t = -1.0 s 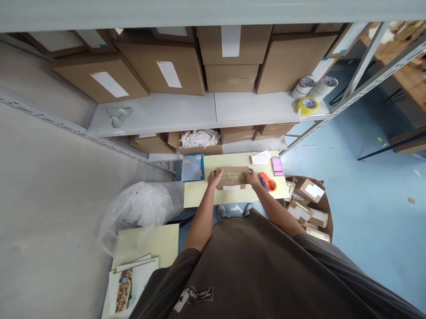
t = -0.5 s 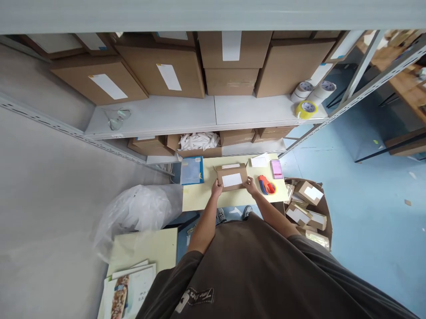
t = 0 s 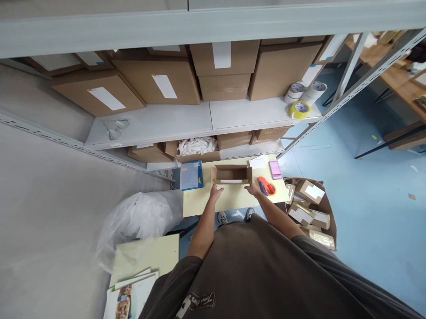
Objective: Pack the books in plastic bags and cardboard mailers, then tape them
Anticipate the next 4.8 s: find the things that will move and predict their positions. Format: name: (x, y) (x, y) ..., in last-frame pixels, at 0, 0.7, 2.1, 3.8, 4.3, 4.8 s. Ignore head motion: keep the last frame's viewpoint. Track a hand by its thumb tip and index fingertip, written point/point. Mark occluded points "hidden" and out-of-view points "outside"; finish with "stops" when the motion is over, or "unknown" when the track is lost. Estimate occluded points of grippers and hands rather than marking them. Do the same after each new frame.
blue books in plastic bag: (191, 175) (191, 175) (191, 175) (178, 176) (192, 171) (241, 173)
left hand: (224, 187)/(219, 179) (225, 176)/(225, 180) (228, 188)/(225, 185) (177, 186)/(176, 182) (188, 181)/(187, 174) (242, 183)/(230, 168)

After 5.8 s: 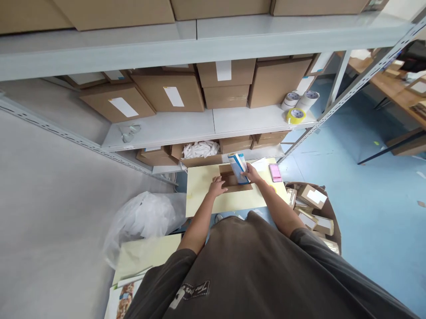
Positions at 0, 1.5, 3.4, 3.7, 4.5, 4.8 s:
blue books in plastic bag: (240, 168) (229, 180) (223, 187) (224, 186) (229, 185) (228, 185)
left hand: (230, 189)/(227, 183) (225, 191)/(223, 188) (220, 198)/(220, 196) (219, 197)/(219, 194) (222, 198)/(222, 190) (214, 190)/(211, 187)
right hand: (241, 173)/(242, 168) (241, 183)/(236, 178) (234, 190)/(229, 185) unknown

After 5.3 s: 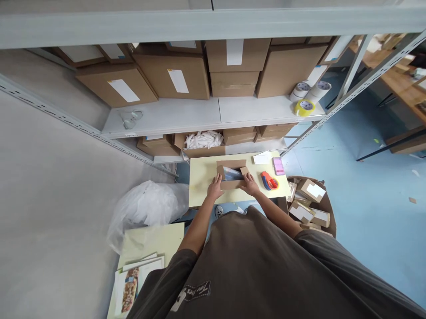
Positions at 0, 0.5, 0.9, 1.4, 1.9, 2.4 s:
left hand: (223, 192)/(221, 175) (224, 192)/(221, 177) (225, 190)/(221, 179) (222, 180)/(215, 172) (223, 179)/(221, 169) (227, 182)/(222, 169)
right hand: (240, 187)/(243, 175) (245, 189)/(242, 177) (244, 188)/(242, 178) (243, 178)/(245, 173) (244, 177)/(243, 165) (242, 177)/(242, 168)

